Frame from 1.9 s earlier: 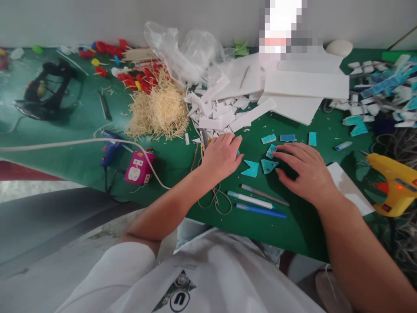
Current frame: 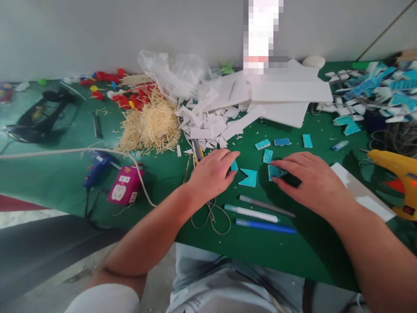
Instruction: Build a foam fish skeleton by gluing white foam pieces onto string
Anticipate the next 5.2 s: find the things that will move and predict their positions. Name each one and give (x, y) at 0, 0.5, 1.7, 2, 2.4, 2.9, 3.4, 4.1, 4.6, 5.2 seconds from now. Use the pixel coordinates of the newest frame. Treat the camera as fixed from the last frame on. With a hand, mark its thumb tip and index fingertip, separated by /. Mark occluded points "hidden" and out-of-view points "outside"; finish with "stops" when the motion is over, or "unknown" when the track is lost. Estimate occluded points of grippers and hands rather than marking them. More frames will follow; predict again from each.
teal and white foam fish tail: (248, 178) (248, 178) (248, 178) (248, 178) (248, 178) (248, 178) (242, 172) stops
triangular teal foam fish head: (275, 172) (274, 173) hidden hidden hidden (271, 179) (271, 179) (280, 176) (278, 179) (277, 182)
small teal and white foam rectangle: (234, 166) (234, 166) (264, 186) (263, 189) (264, 192) (265, 174) (257, 178) (257, 178) (260, 179) (261, 185)
left hand: (230, 168)/(238, 155) (231, 168)/(238, 154) (265, 192)/(267, 158) (267, 194)/(272, 167) (271, 193)/(271, 171) (244, 189)/(257, 164) (236, 169)/(245, 158) (236, 176)/(245, 158) (234, 179)/(245, 161) (237, 178)/(245, 161)
right hand: (274, 173)/(268, 165) (271, 173)/(268, 166) (270, 184)/(260, 172) (265, 189)/(254, 183) (262, 193)/(257, 186) (262, 178)/(266, 170) (256, 185)/(258, 171) (278, 180)/(272, 164) (263, 181)/(252, 161) (269, 161)/(267, 141)

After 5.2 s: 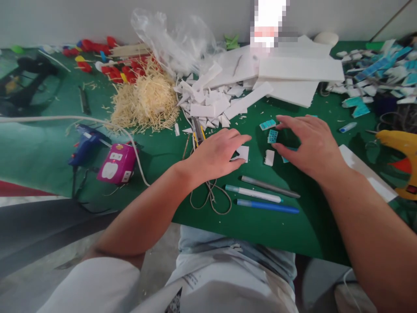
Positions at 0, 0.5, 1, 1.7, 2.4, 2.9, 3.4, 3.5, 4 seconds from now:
triangular teal foam fish head: (285, 160) (285, 160) (285, 160) (285, 160) (285, 160) (285, 160) (302, 148) stops
short patterned teal foam piece: (272, 136) (268, 151) (268, 156) (258, 157) (252, 155) stops
left hand: (240, 157)/(248, 140) (252, 150)/(273, 140) (259, 158)/(263, 149) (244, 164)/(245, 145) (248, 161)/(250, 149) (247, 162)/(251, 144) stops
right hand: (274, 140)/(273, 119) (273, 145)/(263, 129) (274, 143)/(265, 138) (272, 159)/(271, 151) (269, 158)/(264, 151) (284, 154)/(281, 140) (292, 150)/(295, 139) (291, 146)/(292, 133) (281, 137)/(277, 122)

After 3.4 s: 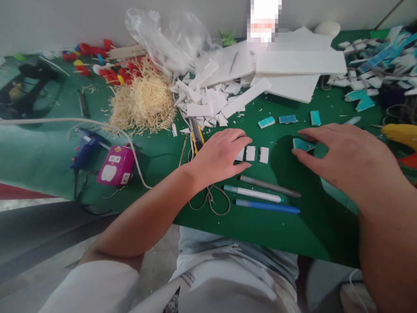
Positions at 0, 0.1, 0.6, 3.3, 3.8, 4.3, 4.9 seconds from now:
striped teal foam rectangle: (266, 123) (266, 123) (266, 123) (252, 138) (254, 138) (254, 140) (254, 142)
blue and white foam rectangle: (287, 119) (287, 119) (286, 125) hidden (293, 129) (295, 125) (298, 121)
left hand: (246, 161)/(250, 143) (246, 161)/(250, 142) (246, 161)/(251, 143) (252, 126)/(244, 132) (252, 132)/(247, 134) (253, 136)/(247, 139) (253, 138)/(249, 141)
right hand: (293, 147)/(296, 136) (291, 143)/(292, 130) (281, 135)/(277, 118) unknown

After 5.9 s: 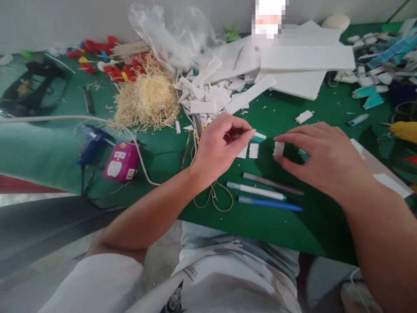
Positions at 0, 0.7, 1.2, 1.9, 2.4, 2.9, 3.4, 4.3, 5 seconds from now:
striped teal foam rectangle: (258, 136) (257, 136) (259, 135) (269, 145) (272, 150) stops
left hand: (253, 132)/(250, 135) (250, 131)/(249, 134) (252, 133)/(249, 136) (268, 145)/(265, 148) (265, 153)/(274, 150) (261, 153)/(279, 144) (264, 156)/(285, 145) (259, 152)/(274, 140) (272, 160)/(271, 143)
right hand: (278, 152)/(273, 142) (264, 154)/(259, 134) (272, 154)/(266, 137) (270, 150)/(266, 136) (265, 156)/(263, 145) (272, 153)/(274, 122) (277, 146)/(266, 137) (270, 144)/(265, 144) (273, 140)/(266, 144)

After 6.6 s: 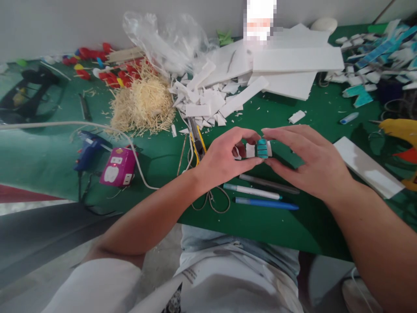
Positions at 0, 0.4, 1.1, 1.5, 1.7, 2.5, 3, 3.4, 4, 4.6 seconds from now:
striped teal foam rectangle: (262, 149) (262, 148) (272, 135) (267, 144) (266, 138) (279, 127) (268, 98) stops
blue and white foam rectangle: (296, 116) (296, 116) (296, 116) (296, 116) (296, 116) (296, 116) (296, 117) (324, 95) (275, 145) (280, 149)
left hand: (260, 160)/(259, 142) (259, 159)/(260, 139) (251, 143)/(252, 130) (247, 142)/(253, 133) (252, 146)/(258, 140) (251, 148)/(258, 141) (250, 149)/(256, 142) (250, 149)/(258, 143) (247, 156)/(253, 142) (244, 156)/(252, 143)
right hand: (268, 155)/(254, 137) (267, 155)/(256, 131) (280, 130)/(280, 116) (269, 146)/(267, 141) (271, 143)/(270, 141) (278, 132)/(283, 127) (285, 123)/(295, 125) (326, 92)/(319, 115) (277, 152)/(268, 137) (288, 151)/(280, 137)

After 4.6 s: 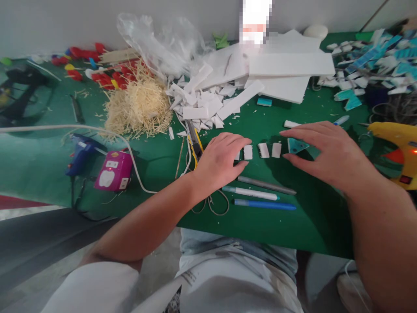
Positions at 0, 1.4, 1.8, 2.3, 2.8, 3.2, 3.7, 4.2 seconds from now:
triangular teal foam fish head: (296, 146) (297, 146) (302, 146) (300, 152) (304, 159) (305, 159) (304, 156) (303, 155)
blue and white foam rectangle: (276, 150) (276, 150) (276, 150) (276, 150) (276, 150) (283, 157) (281, 156) (278, 154)
plain teal and white foam rectangle: (293, 124) (293, 124) (293, 124) (311, 144) stops
left hand: (242, 158)/(250, 145) (245, 157)/(249, 143) (245, 158)/(249, 145) (246, 158)/(250, 146) (250, 157)/(258, 148) (254, 155)/(269, 155) (267, 154)/(284, 155) (262, 155)/(277, 149)
right hand: (284, 153)/(276, 140) (293, 149)/(286, 136) (297, 145)/(294, 142) (302, 145)/(299, 145) (306, 153)/(300, 147) (307, 158)/(294, 150) (308, 158)/(298, 150) (302, 158)/(300, 149)

